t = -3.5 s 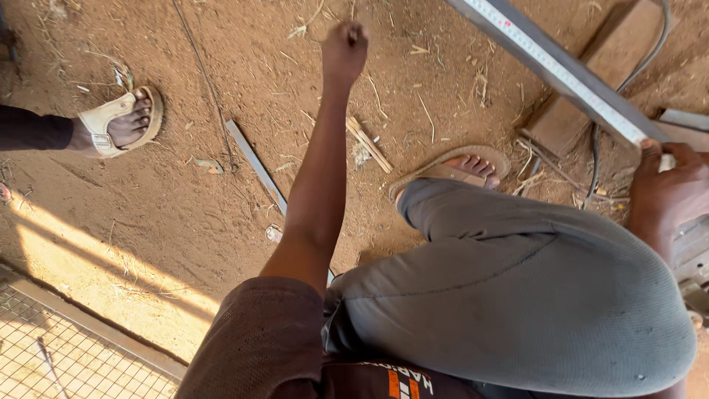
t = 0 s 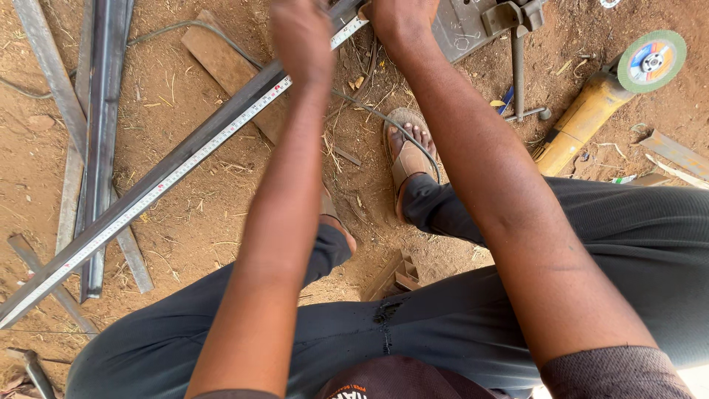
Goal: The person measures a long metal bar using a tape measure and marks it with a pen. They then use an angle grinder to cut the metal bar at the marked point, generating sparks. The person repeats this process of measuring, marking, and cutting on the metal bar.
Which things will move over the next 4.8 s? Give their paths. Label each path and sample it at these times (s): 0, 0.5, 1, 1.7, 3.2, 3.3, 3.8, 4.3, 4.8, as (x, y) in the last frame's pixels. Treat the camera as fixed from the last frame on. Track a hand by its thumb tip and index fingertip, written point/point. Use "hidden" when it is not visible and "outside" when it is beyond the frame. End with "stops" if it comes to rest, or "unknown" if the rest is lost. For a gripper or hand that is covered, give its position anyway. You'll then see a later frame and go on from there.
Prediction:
tape measure: hidden hidden (351, 29) (357, 149) (346, 176) stops
yellow angle grinder: (604, 100) (604, 100) (604, 100) (604, 100) (604, 100) (521, 118) (545, 129) (557, 103) (523, 72)
small marking pen: hidden (224, 40) (235, 61) (239, 106) (333, 154) hidden hidden hidden hidden
left hand: (310, 5)/(316, 5) (227, 21)/(228, 30) (240, 45)/(239, 47) (246, 95)/(242, 92) (339, 151)/(342, 141) (351, 155)/(351, 144) (404, 154)/(404, 139) (457, 176)/(461, 135) (478, 176)/(479, 118)

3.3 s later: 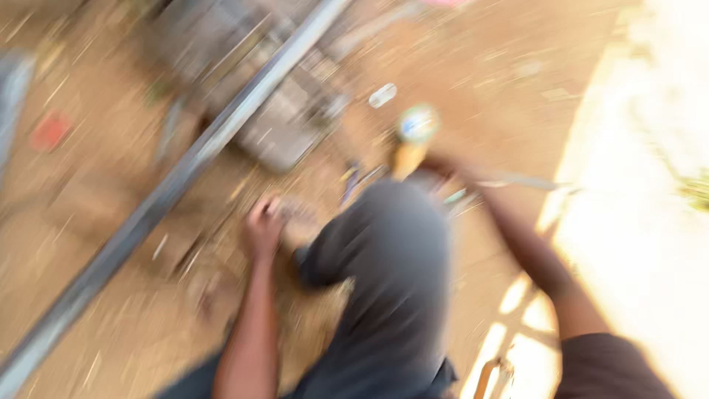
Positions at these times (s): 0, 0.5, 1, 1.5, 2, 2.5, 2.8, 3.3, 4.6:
yellow angle grinder: (410, 150) (429, 153) (423, 125) (395, 111) (386, 113) (348, 97) (329, 111) (324, 112) (322, 108)
long square metal bar: (211, 144) (211, 144) (211, 144) (211, 144) (232, 140) (232, 150) (238, 151) stops
left hand: (279, 207)/(276, 197) (326, 195)/(323, 182) (373, 198)/(368, 167) (391, 198)/(378, 153) (209, 212)/(148, 182) (202, 199)/(184, 199) (207, 205)/(189, 201) (206, 201)/(192, 194) (210, 196)/(194, 190)
right hand: (428, 150)/(458, 132) (407, 157)/(417, 158) (436, 117)/(405, 97) (391, 111)/(378, 97) (391, 121)/(380, 106) (359, 105)/(353, 98) (332, 118)/(328, 108) (324, 121)/(323, 106) (323, 114)/(325, 102)

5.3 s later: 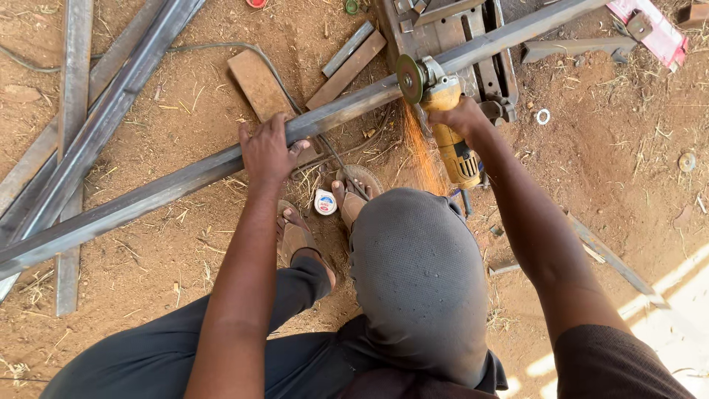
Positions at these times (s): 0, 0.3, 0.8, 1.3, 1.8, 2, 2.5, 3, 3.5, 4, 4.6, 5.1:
left hand: (308, 150)/(281, 115) (300, 150)/(280, 120) (292, 140)/(283, 116) (290, 142)/(282, 118) (289, 140)/(282, 117) (290, 137)/(283, 115) (296, 146)/(283, 116) (298, 145)/(287, 121) (293, 141)/(287, 117) (300, 145)/(287, 119) (302, 150)/(287, 116) (305, 147)/(286, 114)

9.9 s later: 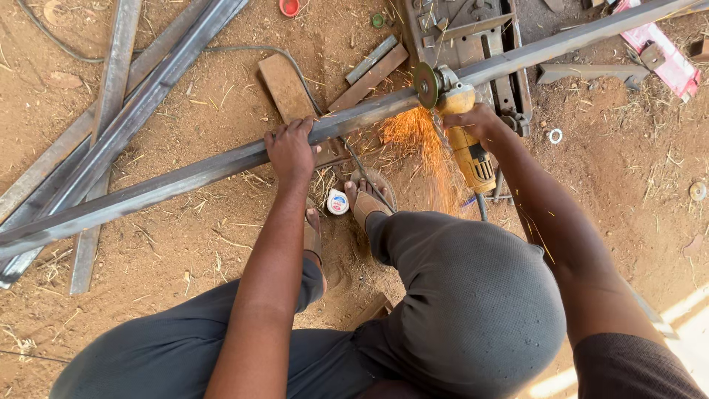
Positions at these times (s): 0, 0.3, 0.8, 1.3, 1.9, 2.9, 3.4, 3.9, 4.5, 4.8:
right hand: (446, 129)/(451, 128) (449, 128)/(454, 123) (445, 129)/(453, 126) (447, 127)/(452, 126) (446, 135)/(455, 131) (449, 135)/(462, 130) (450, 136)/(466, 131) (451, 136)/(459, 131) (453, 136)/(462, 137) (451, 137)/(464, 137)

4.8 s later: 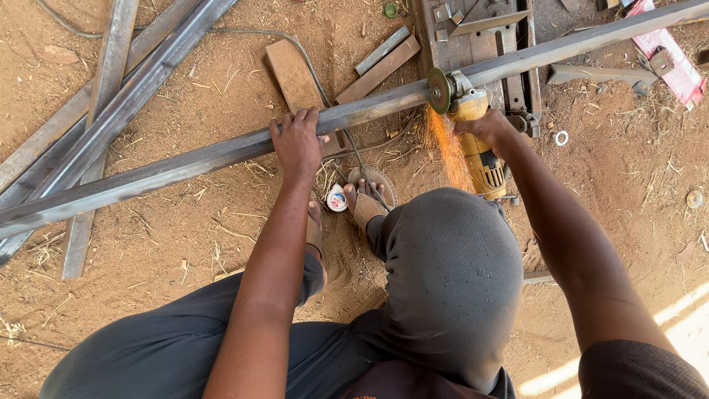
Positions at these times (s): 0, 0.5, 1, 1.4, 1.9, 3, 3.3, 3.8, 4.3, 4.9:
yellow angle grinder: (473, 131) (473, 134) (474, 137) (475, 137) (476, 138) (473, 148) (482, 144) (483, 128) (476, 124) (476, 123)
left hand: (325, 145)/(312, 109) (323, 145)/(314, 109) (322, 144)/(312, 110) (324, 147)/(312, 111) (324, 149)/(312, 110) (325, 142)/(315, 109) (324, 133)/(313, 102) (136, 173)/(146, 181) (152, 158)/(156, 164) (127, 197)/(142, 171)
right hand: (457, 134)/(469, 134) (459, 137)/(467, 137) (455, 135)/(473, 136) (457, 138)/(468, 133) (460, 140)/(470, 138) (452, 148)/(463, 150) (469, 147)/(471, 141) (466, 129)/(471, 128) (458, 122)/(467, 126) (460, 124)/(471, 125)

